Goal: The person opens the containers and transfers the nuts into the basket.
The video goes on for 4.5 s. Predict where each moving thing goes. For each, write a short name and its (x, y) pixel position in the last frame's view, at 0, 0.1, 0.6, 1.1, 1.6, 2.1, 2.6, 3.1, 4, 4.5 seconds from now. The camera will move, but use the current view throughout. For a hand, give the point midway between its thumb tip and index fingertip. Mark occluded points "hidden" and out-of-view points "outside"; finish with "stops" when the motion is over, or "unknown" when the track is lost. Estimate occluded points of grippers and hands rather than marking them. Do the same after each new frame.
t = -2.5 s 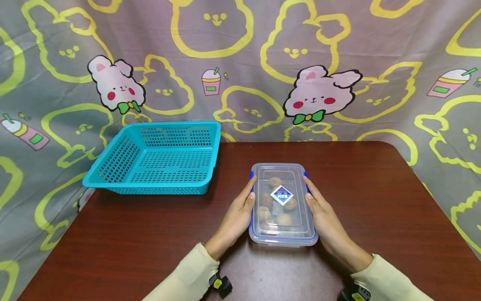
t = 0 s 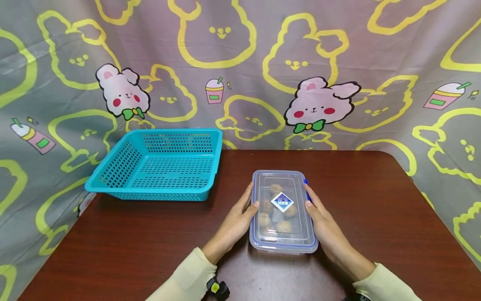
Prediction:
left hand: (255, 191) (255, 192) (258, 193) (258, 193) (256, 192) (256, 193) (256, 193) (256, 192) (247, 189) (245, 193)

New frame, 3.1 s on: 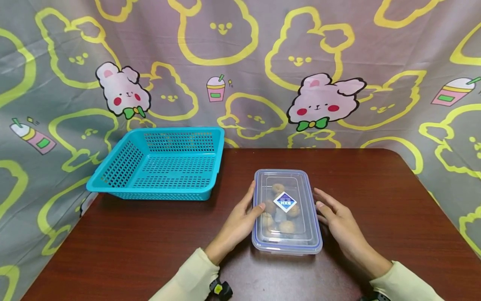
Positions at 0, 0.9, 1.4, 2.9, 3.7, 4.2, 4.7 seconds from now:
clear plastic lid with blue seal: (286, 209) (286, 209) (286, 209) (285, 208) (286, 206) (286, 203) (286, 196)
left hand: (258, 191) (249, 189) (247, 193) (256, 198) (256, 195) (255, 192) (255, 186)

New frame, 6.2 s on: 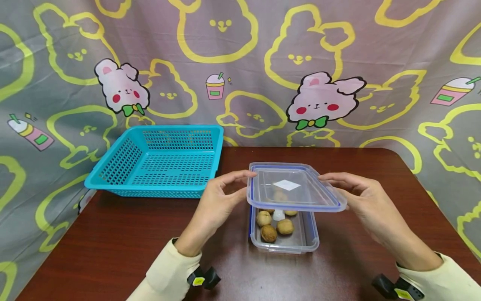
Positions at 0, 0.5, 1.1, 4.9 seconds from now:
clear plastic lid with blue seal: (290, 186) (298, 186) (309, 190) (379, 199)
left hand: (255, 182) (264, 186) (273, 181) (369, 181)
right hand: (323, 184) (329, 181) (339, 182) (407, 187)

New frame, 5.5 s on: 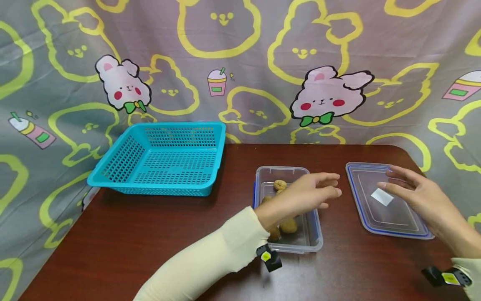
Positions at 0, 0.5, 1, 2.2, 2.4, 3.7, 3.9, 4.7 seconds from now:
left hand: (343, 185) (306, 198) (288, 200) (301, 204) (301, 204) (304, 207) (304, 208) (305, 211)
right hand: (386, 173) (349, 189) (327, 207) (310, 227) (310, 227) stops

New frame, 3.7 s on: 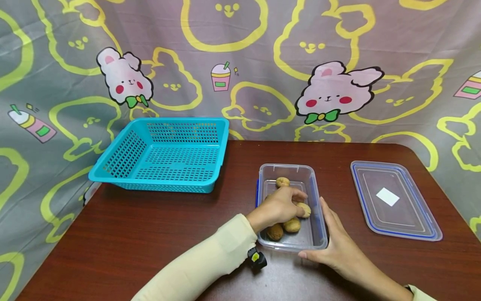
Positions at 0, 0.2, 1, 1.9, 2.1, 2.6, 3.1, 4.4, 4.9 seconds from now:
light brown walnut: (304, 211) (305, 211) (305, 210) (305, 204) (300, 200) (268, 177) (226, 148) (199, 141) (199, 150)
left hand: (308, 206) (308, 208) (309, 210) (308, 205) (303, 201) (270, 176) (228, 145) (201, 140) (200, 148)

